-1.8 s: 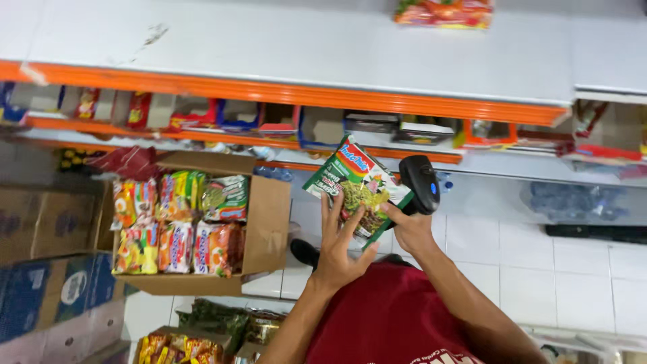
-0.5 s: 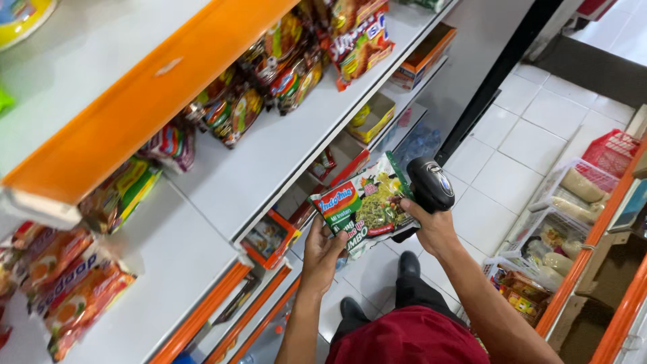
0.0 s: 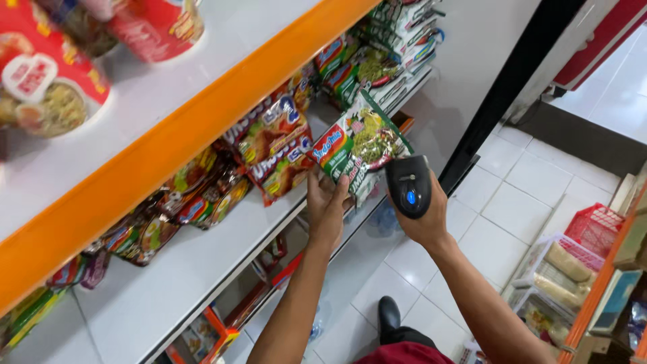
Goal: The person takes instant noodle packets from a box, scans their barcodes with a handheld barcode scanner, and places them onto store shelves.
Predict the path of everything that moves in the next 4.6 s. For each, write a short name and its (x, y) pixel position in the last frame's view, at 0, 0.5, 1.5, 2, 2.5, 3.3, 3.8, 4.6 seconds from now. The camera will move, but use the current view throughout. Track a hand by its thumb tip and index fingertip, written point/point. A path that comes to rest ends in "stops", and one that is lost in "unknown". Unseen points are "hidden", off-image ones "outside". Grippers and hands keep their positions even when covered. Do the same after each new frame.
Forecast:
black handheld barcode scanner: (408, 186) (418, 112) (415, 105) (403, 161) outside outside outside outside
green Indomie jumbo noodle packet: (360, 145) (399, 64) (399, 45) (387, 25) hidden hidden hidden hidden
left hand: (347, 177)/(328, 158) (378, 98)/(349, 89) (374, 87)/(350, 68) (380, 170)/(369, 151) outside outside outside outside
right hand: (389, 190)/(404, 170) (415, 117)/(427, 78) (403, 117)/(417, 81) (383, 170)/(383, 152) outside outside outside outside

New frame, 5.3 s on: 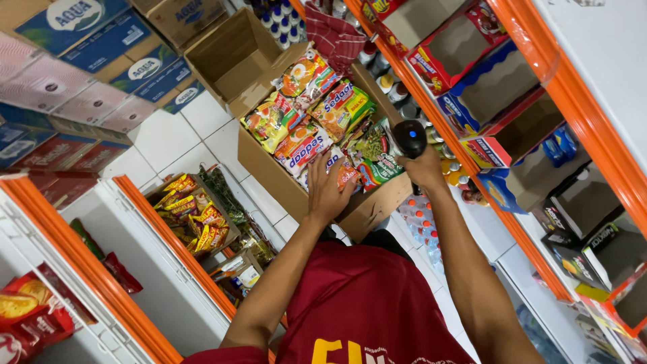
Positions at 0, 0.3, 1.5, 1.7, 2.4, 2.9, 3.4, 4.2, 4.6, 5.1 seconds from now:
black handheld barcode scanner: (409, 139) (436, 156) (426, 170) (385, 192) (415, 184) (452, 219) (589, 354) outside outside outside
green Indomie jumbo noodle packet: (376, 155) (388, 168) (344, 146) (338, 135) (364, 158) (430, 179) (520, 307) outside outside outside
left hand: (354, 179)/(342, 158) (371, 208)/(368, 160) (332, 170)/(311, 139) (324, 162)/(303, 133) (341, 175)/(338, 153) (415, 216)/(426, 194) (525, 329)/(539, 305) outside outside outside
right hand: (396, 161)/(404, 146) (411, 174)/(421, 163) (405, 177)/(410, 167) (372, 208)/(376, 202) (390, 189)/(400, 185) (413, 218)/(432, 205) (551, 343)/(569, 320) outside outside outside

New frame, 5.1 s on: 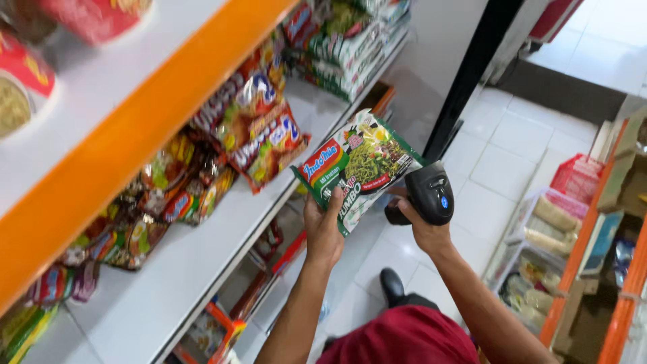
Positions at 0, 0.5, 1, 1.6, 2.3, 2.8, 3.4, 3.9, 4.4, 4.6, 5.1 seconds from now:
black handheld barcode scanner: (430, 193) (440, 28) (395, 77) (395, 78) (312, 285) outside outside outside outside outside outside
green Indomie jumbo noodle packet: (358, 168) (375, 38) (380, 29) (376, 31) hidden hidden hidden hidden hidden hidden hidden
left hand: (339, 187)/(337, 172) (356, 67)/(354, 71) (380, 93)/(352, 66) (379, 100)/(349, 65) (291, 352)/(279, 343) outside outside outside outside outside outside
right hand: (399, 203)/(403, 182) (419, 50)/(425, 46) (399, 98)/(394, 42) (392, 95)/(393, 42) (319, 299)/(310, 287) outside outside outside outside outside outside

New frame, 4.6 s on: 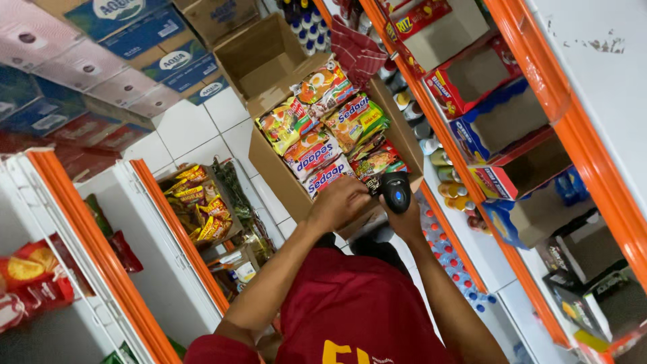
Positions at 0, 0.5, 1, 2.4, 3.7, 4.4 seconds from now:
black handheld barcode scanner: (395, 192) (400, 188) (400, 185) (418, 176) (392, 236) (376, 168)
white Indomie Mi Goreng packet: (323, 86) (336, 78) (328, 93) (345, 165) (350, 164) (335, 125)
left hand: (364, 200)/(363, 190) (330, 112)/(312, 66) (326, 118)/(299, 89) (324, 173)/(329, 157) (351, 193)/(329, 165) (311, 129)/(311, 100)
right hand: (381, 198)/(391, 188) (384, 193)/(389, 192) (384, 190)/(390, 191) (384, 182)/(398, 173) (380, 257)/(382, 246) (349, 173)/(358, 164)

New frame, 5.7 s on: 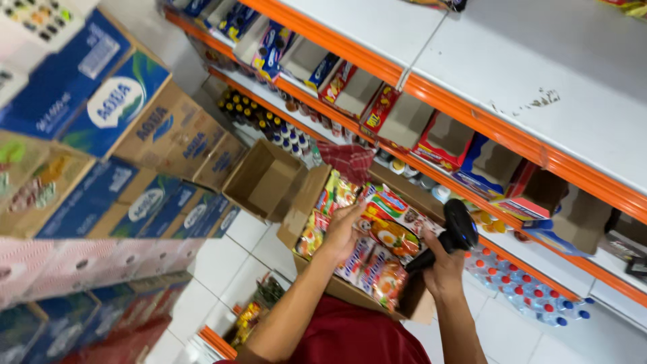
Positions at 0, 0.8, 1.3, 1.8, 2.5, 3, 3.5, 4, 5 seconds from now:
black handheld barcode scanner: (458, 226) (412, 186) (350, 142) outside outside outside (268, 53) (374, 244) (406, 299)
white Indomie Mi Goreng packet: (394, 222) (337, 179) (275, 108) outside outside outside outside hidden hidden
left hand: (364, 204)/(372, 207) (312, 178)/(328, 170) (269, 118)/(279, 108) (177, 10)/outside outside outside (252, 61)/(258, 58) (335, 192)/(345, 183) (347, 206)/(360, 192)
right hand: (426, 235)/(440, 223) (377, 196)/(399, 182) (319, 156)/(323, 141) outside outside outside (265, 72)/(273, 54) (356, 246)/(371, 248) (377, 278)/(391, 287)

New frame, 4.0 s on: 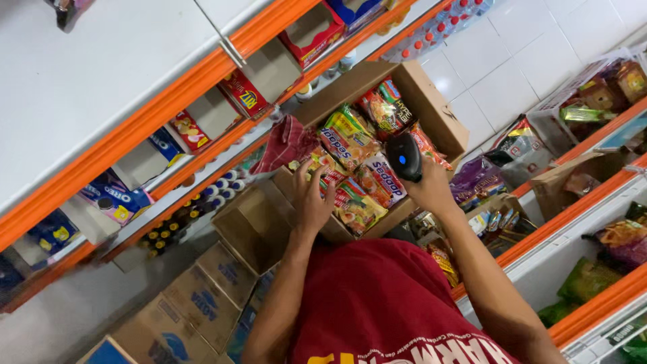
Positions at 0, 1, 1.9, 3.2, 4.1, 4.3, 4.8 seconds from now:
black handheld barcode scanner: (403, 157) (466, 144) (461, 138) (461, 144) (457, 144) (451, 144) (452, 146)
red and yellow noodle packet: (319, 168) (324, 165) (392, 164) (373, 148) (374, 144) (371, 146) (359, 140)
left hand: (332, 179)/(326, 166) (353, 172)/(342, 153) (352, 168)/(360, 147) (371, 162)/(364, 151) (358, 157)/(360, 154) (364, 158)/(365, 152) (369, 158)/(359, 148)
right hand: (399, 176)/(406, 161) (436, 166)/(447, 154) (428, 167)/(433, 139) (415, 178)/(431, 157) (413, 178)/(429, 158) (412, 180)/(425, 155) (422, 170)/(423, 159)

